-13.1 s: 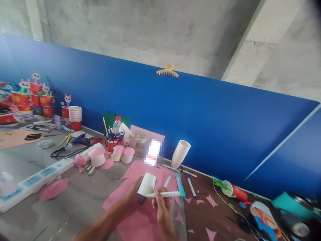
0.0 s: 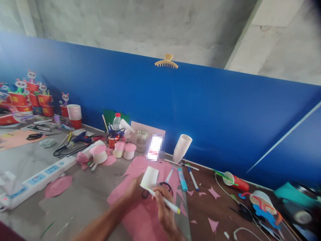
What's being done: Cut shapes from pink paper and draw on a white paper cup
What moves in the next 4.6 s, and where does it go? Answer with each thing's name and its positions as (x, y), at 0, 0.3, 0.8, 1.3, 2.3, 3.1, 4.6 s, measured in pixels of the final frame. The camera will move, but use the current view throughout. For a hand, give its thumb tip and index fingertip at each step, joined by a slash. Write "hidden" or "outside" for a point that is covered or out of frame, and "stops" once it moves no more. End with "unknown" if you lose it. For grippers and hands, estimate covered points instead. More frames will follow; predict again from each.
yellow marker cap: (179, 211) (178, 210) (177, 209) (180, 208) (182, 206) (182, 205) (177, 207)

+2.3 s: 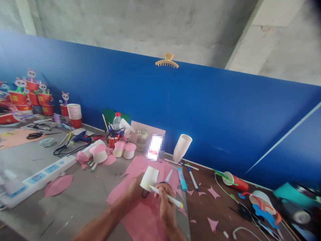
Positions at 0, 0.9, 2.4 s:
right hand: (162, 186)/(155, 191) (161, 186)/(156, 192) (156, 189)/(151, 194)

